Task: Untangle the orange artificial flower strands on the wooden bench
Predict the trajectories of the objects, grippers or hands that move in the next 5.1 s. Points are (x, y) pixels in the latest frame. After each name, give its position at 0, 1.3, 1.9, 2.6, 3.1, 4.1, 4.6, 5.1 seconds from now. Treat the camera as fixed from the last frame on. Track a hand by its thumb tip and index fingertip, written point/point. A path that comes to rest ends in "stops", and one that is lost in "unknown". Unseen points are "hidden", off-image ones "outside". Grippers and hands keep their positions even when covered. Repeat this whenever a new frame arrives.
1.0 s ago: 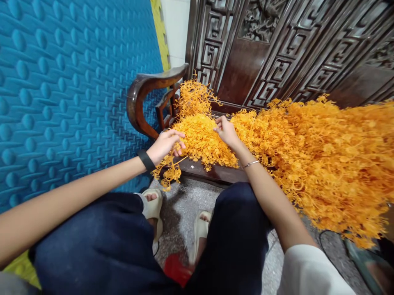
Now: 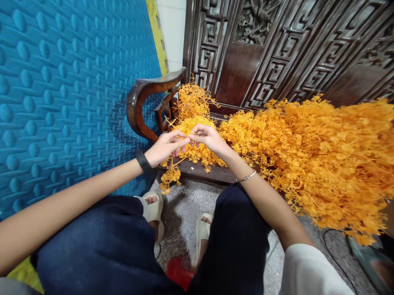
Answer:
orange artificial flower strand: (172, 164) (170, 163) (171, 157) (169, 151) (174, 165) (148, 169) (169, 165) (165, 157)
left hand: (190, 140)/(188, 143) (179, 137)/(183, 134) (178, 143)/(179, 128) (175, 133)/(166, 122) (183, 153)/(169, 133) (175, 140)/(165, 152) (179, 154)/(173, 147) (169, 148)/(165, 135)
right hand: (186, 137)/(192, 137) (210, 126)/(211, 125) (197, 129)/(194, 127) (171, 150)/(179, 147) (177, 150)/(186, 144) (220, 114)/(224, 118) (196, 128)/(195, 124) (196, 134)/(195, 135)

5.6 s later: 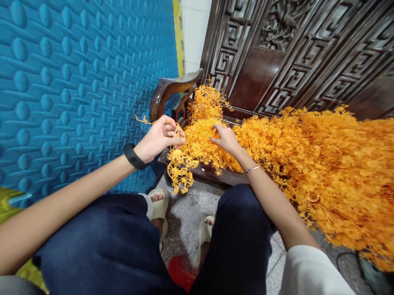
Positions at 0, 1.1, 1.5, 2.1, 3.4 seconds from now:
orange artificial flower strand: (179, 156) (159, 168) (161, 175) (175, 170) (164, 166)
left hand: (188, 142)/(174, 127) (192, 146)/(187, 150) (190, 152)/(179, 159) (193, 159)/(190, 159) (198, 148)/(193, 149)
right hand: (210, 137)/(210, 132) (195, 132)/(200, 134) (220, 120)/(223, 121) (214, 131)/(215, 130) (196, 139)/(198, 139)

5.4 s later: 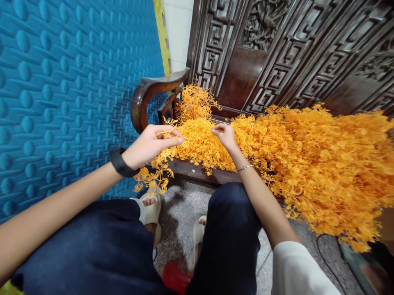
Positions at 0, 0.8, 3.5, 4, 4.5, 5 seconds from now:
orange artificial flower strand: (158, 167) (152, 165) hidden (162, 163) (157, 166) (166, 157)
right hand: (212, 131)/(212, 131) (189, 134)/(190, 124) (210, 116)/(208, 122) (182, 140)/(184, 138) (215, 121)/(216, 123) (205, 132)/(204, 127)

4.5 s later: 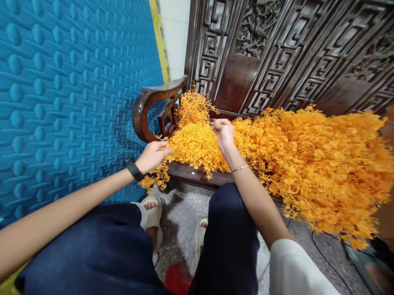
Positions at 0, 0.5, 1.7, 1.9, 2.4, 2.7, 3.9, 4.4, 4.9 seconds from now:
orange artificial flower strand: (158, 170) (166, 161) (161, 164) (160, 163) (167, 154) (171, 154) (158, 174) (155, 169) (170, 158)
left hand: (175, 149)/(167, 155) (172, 140)/(173, 145) (181, 139)/(178, 143) (179, 139)/(176, 142) (177, 135)/(175, 135) (182, 143)/(175, 129) (181, 145)/(176, 151) (168, 138)/(166, 146) (171, 137)/(171, 133)
right hand: (212, 126)/(213, 128) (203, 136)/(202, 131) (178, 135)/(184, 139) (200, 124)/(203, 129) (202, 131)/(206, 126) (182, 143)/(186, 147) (181, 137)/(186, 142) (221, 124)/(221, 127) (205, 129)/(205, 127)

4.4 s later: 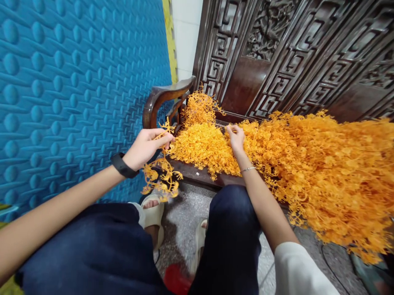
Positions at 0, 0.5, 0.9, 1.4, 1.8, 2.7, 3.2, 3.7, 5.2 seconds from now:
orange artificial flower strand: (162, 166) (177, 156) (176, 150) (175, 145) (178, 165) (175, 177) (178, 172) (193, 180) (176, 167)
left hand: (176, 136)/(173, 144) (179, 135)/(179, 131) (184, 134)/(182, 130) (177, 121)/(178, 119) (150, 99)/(161, 106) (195, 155)/(178, 162) (196, 144)/(183, 153) (201, 152)/(187, 161) (180, 127)/(179, 133)
right hand: (228, 124)/(227, 127) (211, 129)/(211, 126) (188, 152)/(193, 151) (190, 143)/(193, 147) (209, 134)/(207, 134) (193, 146)/(198, 146) (196, 131)/(200, 134) (217, 123)/(223, 124) (182, 164)/(176, 163)

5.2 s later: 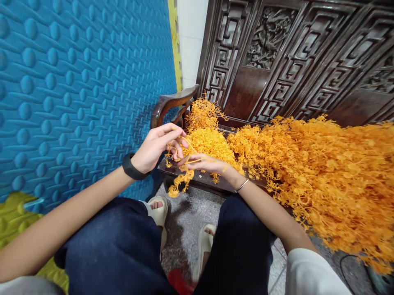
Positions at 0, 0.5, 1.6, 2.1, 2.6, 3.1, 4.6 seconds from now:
orange artificial flower strand: (180, 168) (193, 182) (184, 169) (193, 176) (195, 174) (192, 175) (192, 177)
left hand: (185, 131)/(184, 136) (169, 116)/(173, 150) (194, 152)/(193, 155) (199, 156)/(191, 165) (199, 149)/(191, 160) (192, 155)/(187, 165) (198, 156)/(193, 157)
right hand: (186, 166)/(180, 165) (195, 147)/(195, 147) (191, 153)/(190, 142) (196, 155)/(191, 148) (197, 139)/(201, 141) (230, 128)/(234, 127) (193, 148)/(196, 146)

